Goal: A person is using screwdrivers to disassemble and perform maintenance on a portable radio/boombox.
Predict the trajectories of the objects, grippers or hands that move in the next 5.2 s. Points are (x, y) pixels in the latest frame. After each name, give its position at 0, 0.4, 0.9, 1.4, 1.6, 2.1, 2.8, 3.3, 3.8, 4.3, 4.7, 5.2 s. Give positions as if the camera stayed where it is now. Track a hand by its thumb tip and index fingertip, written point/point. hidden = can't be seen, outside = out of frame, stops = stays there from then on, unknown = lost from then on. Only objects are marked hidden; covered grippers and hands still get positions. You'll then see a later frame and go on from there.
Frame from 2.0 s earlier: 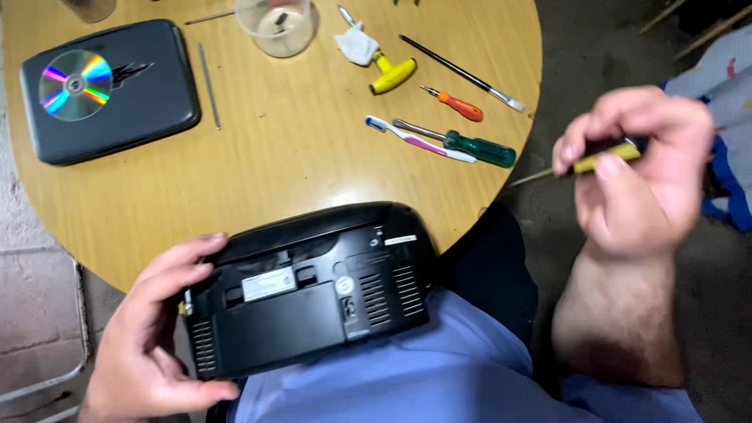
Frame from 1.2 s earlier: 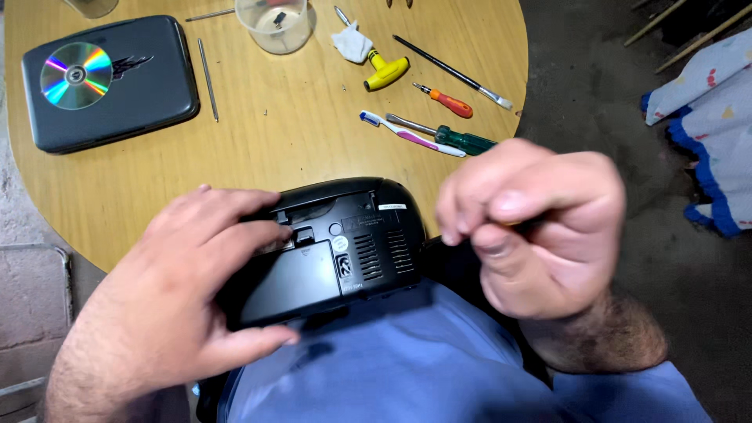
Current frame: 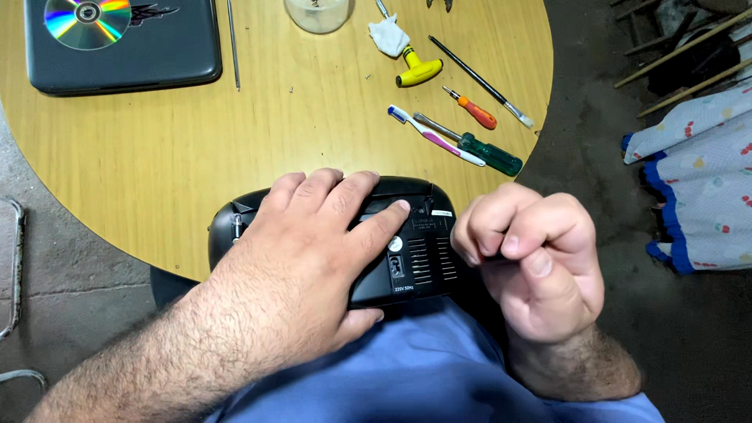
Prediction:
black portable radio: (347, 243) (349, 245) (327, 240) (343, 252) (337, 248) stops
black and yellow screwdriver: (493, 256) (521, 251) (509, 258) (482, 258) (480, 254) (484, 258) (481, 255) (478, 258) (474, 260) (473, 255) (473, 257) (468, 248)
left hand: (379, 319)/(401, 207) (381, 322)/(406, 208) (484, 294)/(473, 226) (484, 286)/(486, 253) (499, 283)/(467, 243) (484, 301)/(476, 251) (492, 297)/(482, 261) (480, 298)/(508, 257) (476, 292)/(512, 247) (485, 289)/(499, 253) (481, 287)/(491, 256) (486, 286)/(494, 260)
right hand: (529, 251)/(515, 251) (555, 256)/(529, 249) (572, 266)/(528, 246) (551, 286)/(491, 261) (503, 286)/(504, 245) (513, 309)/(504, 273) (502, 308)/(501, 266) (519, 324)/(494, 275) (542, 295)/(493, 271) (523, 297)/(489, 252) (508, 286)/(489, 259) (501, 284)/(482, 257)

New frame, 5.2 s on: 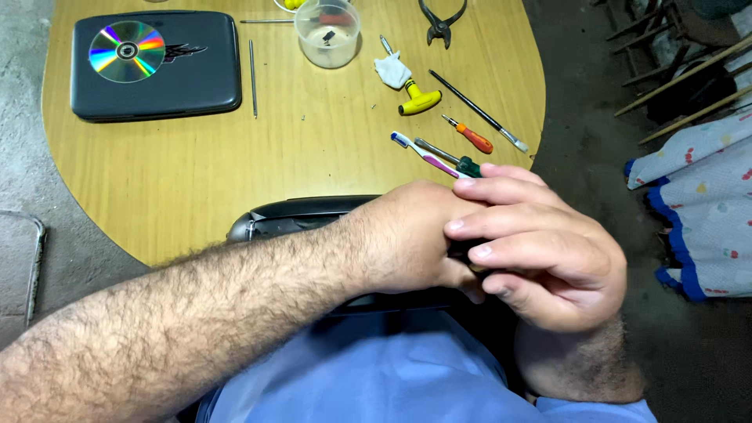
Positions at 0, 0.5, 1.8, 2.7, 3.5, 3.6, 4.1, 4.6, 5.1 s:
left hand: (485, 289)/(492, 266) (483, 289)/(485, 282) (478, 276)/(514, 253) (485, 294)/(497, 270) (492, 293)/(509, 250) (490, 282)/(509, 257) (487, 295)/(503, 257) (481, 284)/(510, 234) (481, 287)/(494, 257)
right hand: (494, 279)/(477, 256) (495, 282)/(477, 263) (498, 282)/(487, 269) (500, 279)/(489, 260) (497, 284)/(487, 261) (494, 280)/(488, 257) (500, 279)/(492, 256) stops

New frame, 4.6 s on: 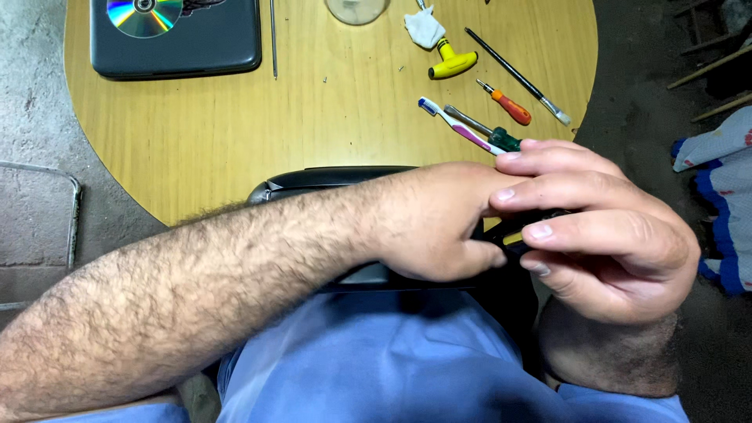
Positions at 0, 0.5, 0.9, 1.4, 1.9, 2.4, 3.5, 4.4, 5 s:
black portable radio: (371, 228) (368, 228) (366, 228) (369, 226) (368, 227) (370, 229) (291, 256) (279, 254) (274, 283)
black and yellow screwdriver: (509, 237) (513, 233) (510, 238) (508, 236) (521, 240) (602, 241) (538, 222) (218, 271) (193, 272)
left hand: (508, 268)/(546, 216) (508, 272)/(525, 240) (516, 284)/(533, 236) (507, 271)/(535, 238) (522, 272)/(530, 213) (533, 237)/(541, 218) (222, 320)/(207, 198) (229, 269)/(245, 257) (202, 291)/(228, 248)
right hand: (531, 262)/(535, 237) (528, 260)/(530, 238) (517, 266)/(526, 233) (511, 266)/(536, 222) (526, 260)/(545, 205) (618, 273)/(699, 206) (607, 166)/(577, 200) (198, 293)/(149, 245) (186, 295)/(154, 265)

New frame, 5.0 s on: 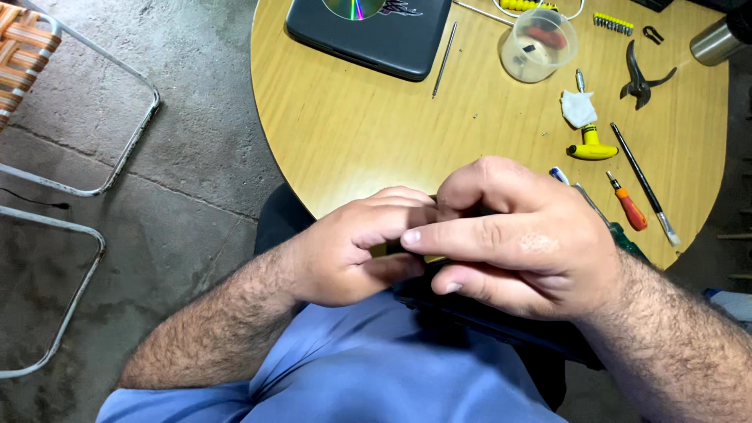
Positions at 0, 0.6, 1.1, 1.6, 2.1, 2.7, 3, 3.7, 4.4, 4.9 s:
black portable radio: (488, 294) (495, 291) (496, 296) (497, 297) (496, 302) (503, 309) (512, 312) (502, 315) (489, 312) (486, 316)
black and yellow screwdriver: (432, 256) (430, 244) (428, 253) (436, 257) (424, 264) (417, 266) (426, 262) (423, 265) (405, 254) hidden
left hand: (428, 276)/(445, 244) (436, 269)/(428, 249) (434, 275)/(431, 259) (427, 270)/(417, 262) (446, 289)/(415, 247) (454, 294)/(417, 254) (452, 284)/(431, 252) (438, 277)/(437, 265) (433, 268)/(413, 269) (452, 275)/(442, 247)
right hand: (443, 278)/(414, 238) (430, 276)/(473, 242) (436, 278)/(462, 253) (443, 293)/(454, 266) (440, 300)/(441, 268) (440, 306)/(428, 267) (448, 305)/(448, 261) (459, 311)/(435, 290) (454, 297)/(422, 282) (454, 301)/(414, 280)

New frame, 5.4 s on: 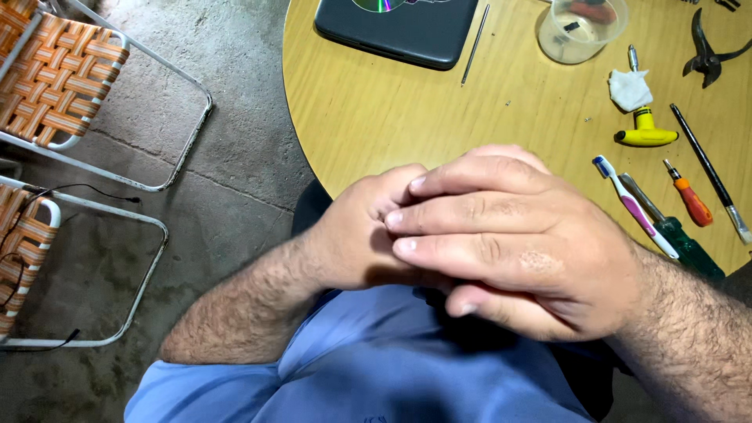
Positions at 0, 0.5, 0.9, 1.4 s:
left hand: (460, 272)/(453, 219) (476, 260)/(492, 204) (472, 253)/(483, 202) (402, 244)/(399, 200)
right hand: (452, 304)/(403, 253) (459, 319)/(403, 266) (448, 326)/(394, 281) (453, 331)/(398, 289)

